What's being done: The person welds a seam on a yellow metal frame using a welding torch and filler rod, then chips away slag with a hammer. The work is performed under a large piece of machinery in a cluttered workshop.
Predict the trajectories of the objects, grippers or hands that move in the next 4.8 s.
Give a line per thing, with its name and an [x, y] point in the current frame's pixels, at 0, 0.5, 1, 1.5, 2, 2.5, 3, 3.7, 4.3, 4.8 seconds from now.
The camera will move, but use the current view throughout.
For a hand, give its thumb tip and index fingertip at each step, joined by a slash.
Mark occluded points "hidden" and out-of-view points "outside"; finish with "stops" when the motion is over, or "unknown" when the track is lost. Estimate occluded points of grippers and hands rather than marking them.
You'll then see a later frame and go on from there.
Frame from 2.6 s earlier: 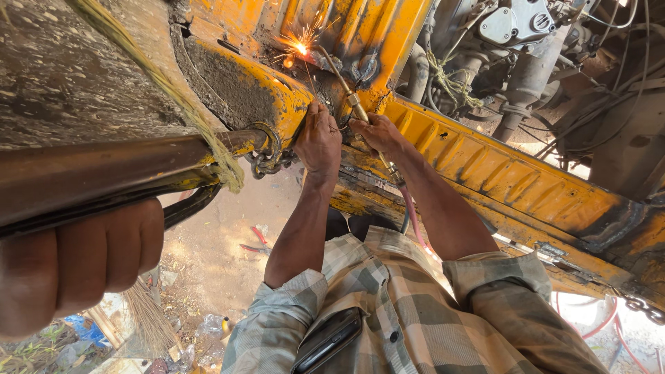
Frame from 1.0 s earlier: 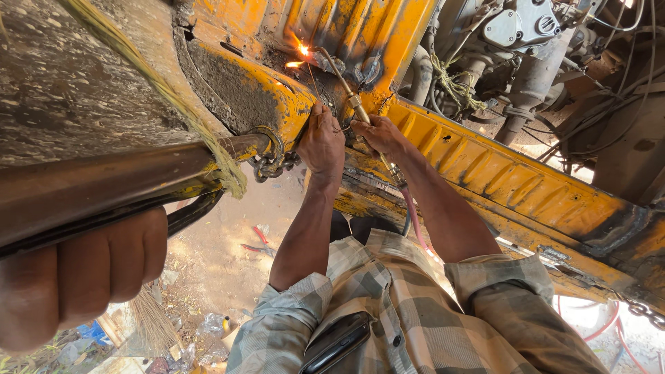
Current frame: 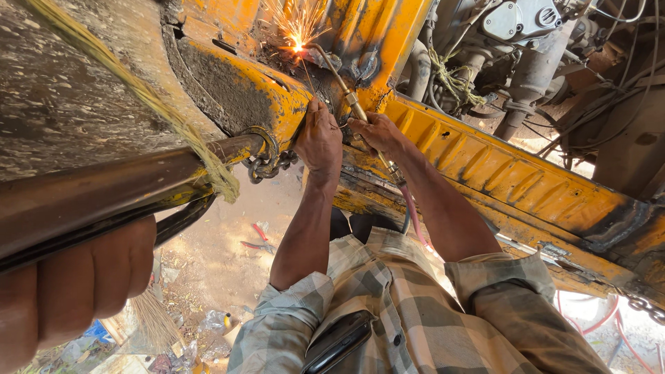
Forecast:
brass gas welding torch: [351, 100] [350, 99] [349, 98] [349, 98] [349, 99] [349, 99] [350, 99] [384, 71] [354, 74] [358, 77]
thin filler rod: [309, 77] [308, 76] [308, 76] [316, 87] [307, 77] [308, 77] [316, 81] [339, 76] [308, 62] [299, 71]
left hand: [326, 110]/[322, 104] [325, 109]/[322, 104] [325, 108]/[321, 105] [324, 106]/[318, 101] [326, 106]/[320, 101] [325, 105]/[322, 101] [329, 121]/[329, 124] [331, 130]/[324, 116] [323, 92]/[310, 90] [323, 95]/[313, 93]
right hand: [349, 121]/[355, 131] [348, 120]/[356, 131] [347, 121]/[354, 131] [347, 120]/[354, 130] [348, 121]/[354, 130] [345, 119]/[352, 130] [347, 119]/[352, 129] [386, 99]/[400, 100] [363, 98]/[360, 90] [370, 95]/[367, 105]

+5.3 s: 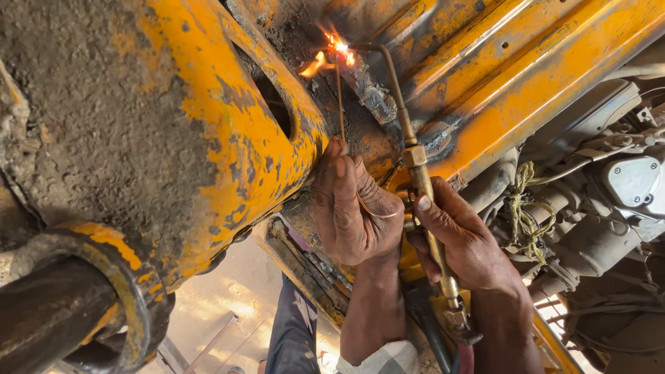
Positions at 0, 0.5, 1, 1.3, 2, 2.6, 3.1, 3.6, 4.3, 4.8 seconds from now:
left hand: [354, 161]/[339, 156] [350, 159]/[330, 150] [351, 158]/[333, 151] [351, 156]/[331, 148] [351, 158]/[332, 151] [348, 156]/[331, 148] [350, 157]/[333, 148] [350, 155]/[332, 146] stops
right hand: [425, 197]/[407, 199] [421, 198]/[400, 193] [424, 197]/[406, 202] [424, 198]/[407, 206] [426, 201]/[408, 201] [426, 201]/[405, 192] [425, 198]/[407, 202] [423, 196]/[402, 196] [422, 195]/[402, 197] [423, 195]/[401, 186]

